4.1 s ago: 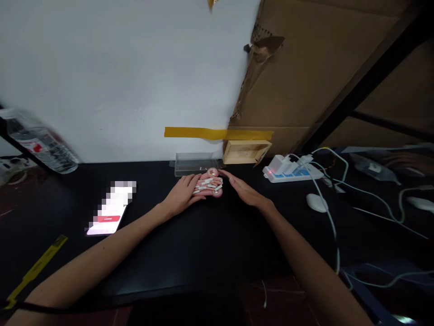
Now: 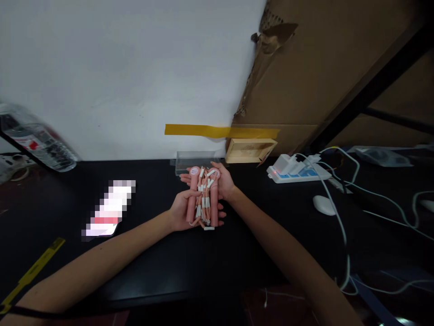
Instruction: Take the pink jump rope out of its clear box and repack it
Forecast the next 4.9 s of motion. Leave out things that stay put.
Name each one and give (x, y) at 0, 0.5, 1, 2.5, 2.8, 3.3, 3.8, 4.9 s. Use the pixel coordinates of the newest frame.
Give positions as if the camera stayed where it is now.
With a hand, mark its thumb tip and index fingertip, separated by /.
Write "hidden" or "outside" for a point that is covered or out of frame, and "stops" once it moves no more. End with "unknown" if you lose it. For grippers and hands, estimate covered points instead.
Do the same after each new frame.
left hand: (200, 193)/(220, 198) (202, 194)/(223, 198) (202, 195)/(225, 199) (200, 194)/(222, 195) (200, 193)/(223, 197) (199, 192)/(225, 194) (205, 194)/(218, 202) (208, 206)/(206, 183)

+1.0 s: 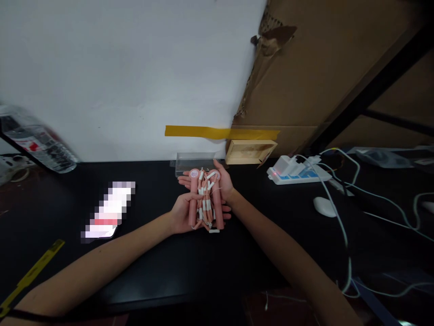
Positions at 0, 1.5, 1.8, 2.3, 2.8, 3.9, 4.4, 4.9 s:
left hand: (202, 197)/(225, 200) (200, 195)/(222, 196) (200, 195)/(223, 199) (199, 194)/(225, 196) (205, 196)/(218, 203) (208, 207)/(206, 184) (207, 209)/(207, 184) (201, 197)/(202, 182)

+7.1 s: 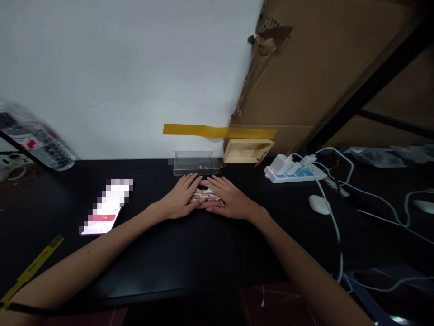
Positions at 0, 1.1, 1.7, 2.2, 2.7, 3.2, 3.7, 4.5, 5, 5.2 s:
pink and white jump rope: (205, 195) (222, 192) (226, 189) (222, 190) (212, 190) (212, 190) (201, 190) stops
clear plastic box: (196, 162) (187, 170) (183, 181) (189, 189) (192, 191) stops
left hand: (201, 199)/(202, 179) (190, 184)/(189, 168) (189, 184)/(186, 167) (198, 196)/(196, 176) (200, 195)/(196, 176) (195, 205)/(193, 174) (198, 203)/(195, 174) stops
right hand: (206, 211)/(201, 183) (228, 206)/(219, 185) (231, 205)/(226, 176) (225, 202)/(221, 178) (218, 188)/(215, 176) (234, 202)/(227, 177) (217, 200)/(214, 179) (215, 202)/(210, 181) stops

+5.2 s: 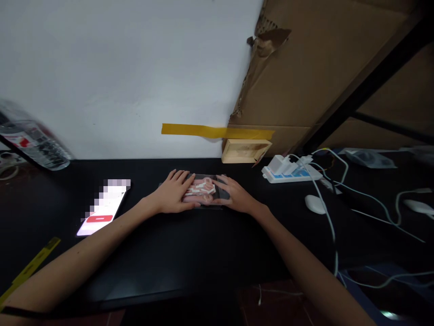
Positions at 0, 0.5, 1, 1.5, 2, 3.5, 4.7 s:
clear plastic box: (194, 190) (194, 189) (193, 189) (194, 189) (193, 187) (191, 185) (205, 188)
left hand: (198, 206)/(196, 177) (199, 204)/(197, 175) (200, 204)/(196, 175) (200, 205)/(197, 177) (200, 204)/(197, 177) (198, 200)/(196, 175) (185, 189)/(188, 176)
right hand: (212, 202)/(209, 180) (227, 185)/(221, 172) (220, 192)/(213, 183) (222, 190)/(219, 177) (222, 188)/(218, 182) (210, 201)/(212, 178) (220, 193)/(218, 178)

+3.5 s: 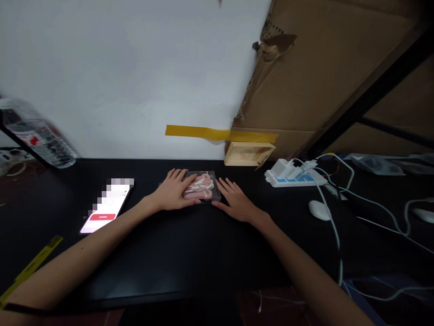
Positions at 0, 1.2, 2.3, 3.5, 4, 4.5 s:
pink and white jump rope: (195, 187) (206, 189) stops
clear plastic box: (193, 187) (207, 189) stops
left hand: (200, 202)/(199, 176) (187, 190)/(190, 177) stops
right hand: (212, 203)/(214, 180) (222, 196)/(220, 180) (226, 193)/(221, 177) (223, 194)/(220, 178) stops

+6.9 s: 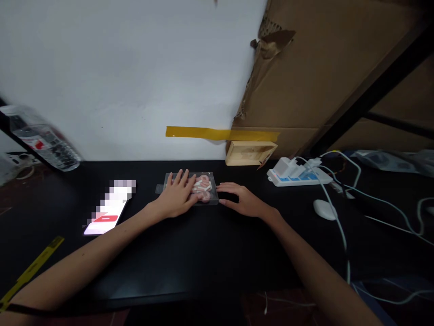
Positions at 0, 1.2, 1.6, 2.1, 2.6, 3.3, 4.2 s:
pink and white jump rope: (194, 188) (195, 188) (195, 188) (198, 191) (200, 192) (213, 190) (214, 191)
left hand: (199, 194)/(196, 175) (201, 196)/(198, 176) (201, 196)/(198, 177) (203, 201)/(201, 179) (205, 207)/(204, 181) (201, 204)/(201, 179) (201, 205)/(201, 180)
right hand: (220, 200)/(214, 190) (223, 203)/(220, 182) (219, 197)/(217, 177) (213, 199)/(212, 186) (215, 193)/(215, 189) (233, 188)/(230, 185) (221, 204)/(215, 180)

